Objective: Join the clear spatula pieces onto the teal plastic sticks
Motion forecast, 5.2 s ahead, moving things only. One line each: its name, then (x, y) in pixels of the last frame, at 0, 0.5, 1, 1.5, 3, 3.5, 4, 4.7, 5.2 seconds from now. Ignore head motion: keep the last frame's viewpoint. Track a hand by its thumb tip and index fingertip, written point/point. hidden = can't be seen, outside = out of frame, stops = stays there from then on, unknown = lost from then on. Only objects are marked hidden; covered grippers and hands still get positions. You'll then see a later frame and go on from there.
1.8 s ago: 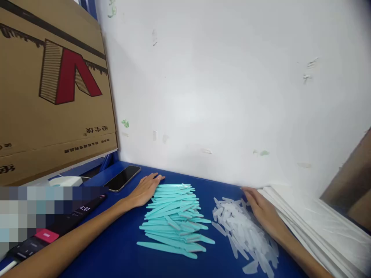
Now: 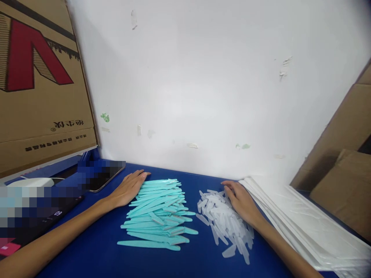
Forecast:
left hand: (146, 175)/(150, 174) (147, 175)/(150, 174) (147, 176)/(150, 173) (147, 176)/(150, 173) (153, 175)/(153, 174) (153, 175)/(152, 176) (154, 176)/(153, 176) (154, 176)/(153, 178) (151, 176)/(147, 169)

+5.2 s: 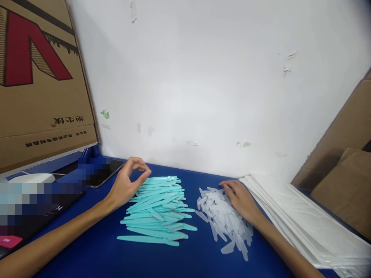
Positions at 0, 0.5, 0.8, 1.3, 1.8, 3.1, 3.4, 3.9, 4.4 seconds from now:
teal plastic stick: (148, 239) (148, 239) (148, 239) (148, 239) (170, 243) (164, 226) (174, 207) (176, 206) (179, 214)
clear plastic spatula piece: hidden hidden hidden hidden hidden (195, 208) (198, 204) (192, 207) (188, 215)
left hand: (150, 172)/(146, 166) (151, 203)/(144, 218) (153, 224)/(154, 231) (164, 252)/(159, 246) (167, 246)/(160, 248) (164, 232)/(175, 232) (154, 209)/(175, 209) (159, 210)/(176, 202) (158, 213)/(180, 210)
right hand: (226, 185)/(220, 185) (226, 185)/(221, 184) (226, 185)/(222, 184) (226, 185)/(221, 185) (227, 184)/(221, 184) (199, 208)/(197, 210) (204, 205)/(199, 204) (199, 212)/(193, 209) (195, 220)/(187, 214)

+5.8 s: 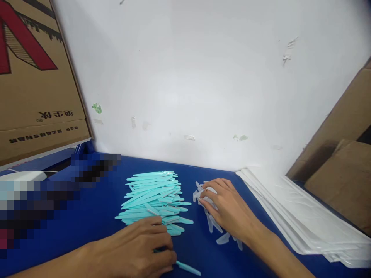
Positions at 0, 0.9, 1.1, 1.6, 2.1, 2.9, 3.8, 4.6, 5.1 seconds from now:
teal plastic stick: (179, 264) (169, 257) stops
teal plastic stick: hidden hidden (169, 221) (173, 203) (172, 206) (176, 235) (169, 269) stops
clear plastic spatula piece: (193, 270) (187, 265) stops
clear plastic spatula piece: hidden (191, 201) (189, 202) (187, 202) (184, 207) (192, 239) outside stops
left hand: (167, 264)/(171, 268) (155, 236)/(154, 241) (159, 234)/(158, 239) (142, 210)/(170, 202) (147, 207)/(171, 203) (167, 233)/(176, 236) (159, 227)/(162, 232) (155, 227)/(160, 235) (164, 229)/(163, 235)
right hand: (203, 199)/(201, 200) (197, 200)/(195, 203) (196, 202)/(192, 203) (198, 202)/(190, 202) (195, 206)/(188, 206) (197, 213)/(195, 220) (204, 220)/(208, 215) (195, 224)/(198, 225) (199, 226)/(204, 224)

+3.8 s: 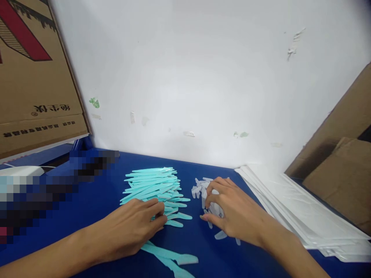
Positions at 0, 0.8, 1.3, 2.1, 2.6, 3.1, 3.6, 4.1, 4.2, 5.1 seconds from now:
teal plastic stick: (172, 222) (172, 222) (171, 222) (172, 219) (171, 207) (168, 204) (171, 216) (167, 244) stops
clear plastic spatula piece: hidden hidden (202, 221) (203, 224) (194, 191) (185, 202) (182, 217) (182, 251) stops
left hand: (158, 222)/(161, 226) (154, 222)/(159, 229) (163, 224)/(162, 229) (163, 218)/(172, 219) (162, 210)/(169, 207) (161, 208)/(166, 206) (163, 218)/(171, 217) (164, 243)/(169, 237) (161, 230)/(166, 227) (158, 234)/(157, 238)
right hand: (203, 216)/(207, 211) (194, 219)/(197, 220) (198, 222)/(203, 219) (204, 223)/(207, 228) (197, 190)/(193, 189) (189, 204)/(194, 207) (181, 220)/(183, 218) (188, 215)/(186, 217) (189, 213)/(187, 216) (207, 202)/(206, 206)

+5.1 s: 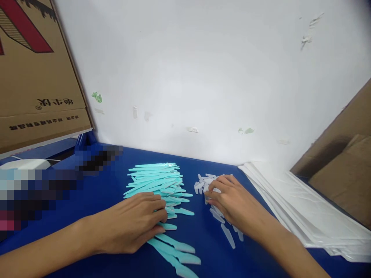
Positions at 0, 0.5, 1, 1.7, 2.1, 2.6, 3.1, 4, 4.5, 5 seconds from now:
teal plastic stick: (165, 226) (165, 226) (165, 226) (172, 221) (174, 206) (175, 207) (175, 208) (174, 227) (170, 238) (162, 235)
clear plastic spatula piece: hidden hidden (197, 203) (190, 206) (189, 208) (187, 208) (187, 209) (185, 228) (180, 240) (178, 242)
left hand: (161, 228)/(160, 231) (164, 228)/(165, 227) (164, 229)/(165, 227) (168, 220)/(168, 222) (163, 208)/(174, 207) (163, 207)/(177, 204) (162, 208)/(176, 205) (170, 226)/(171, 232) (165, 237)/(169, 241) (156, 212)/(157, 212)
right hand: (210, 198)/(208, 202) (209, 200)/(205, 204) (202, 201)/(199, 204) (196, 206)/(190, 205) (195, 207)/(191, 205) (193, 210)/(188, 206) (192, 211)/(189, 207) (186, 221)/(190, 224) (194, 205)/(199, 215) (213, 229)/(212, 225)

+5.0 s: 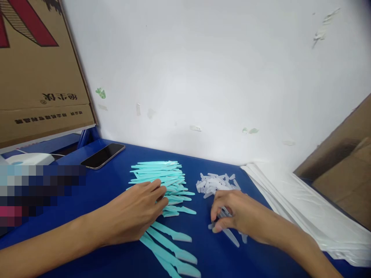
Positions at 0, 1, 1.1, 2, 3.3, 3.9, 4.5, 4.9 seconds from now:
teal plastic stick: hidden (176, 204) (176, 202) (176, 211) (169, 229) stops
teal plastic stick: hidden hidden hidden hidden hidden (171, 203) (175, 200) (176, 197)
clear plastic spatula piece: (213, 225) (192, 204) (192, 205) (184, 211) (187, 230) stops
clear plastic spatula piece: hidden hidden hidden hidden (230, 236) (211, 224) (198, 206) (196, 203)
left hand: (158, 209)/(160, 209) (166, 204)/(171, 208) (163, 201)/(173, 205) (170, 215)/(187, 199) (158, 214)/(156, 219) (163, 212)/(164, 214) (164, 199)/(173, 198) (166, 203)/(177, 196)
right hand: (216, 227)/(214, 223) (200, 205)/(193, 204) (200, 205)/(193, 204) (193, 216)/(185, 218) (228, 229)/(229, 223) (211, 219)/(213, 225) (204, 207)/(193, 192) (201, 204)/(194, 193)

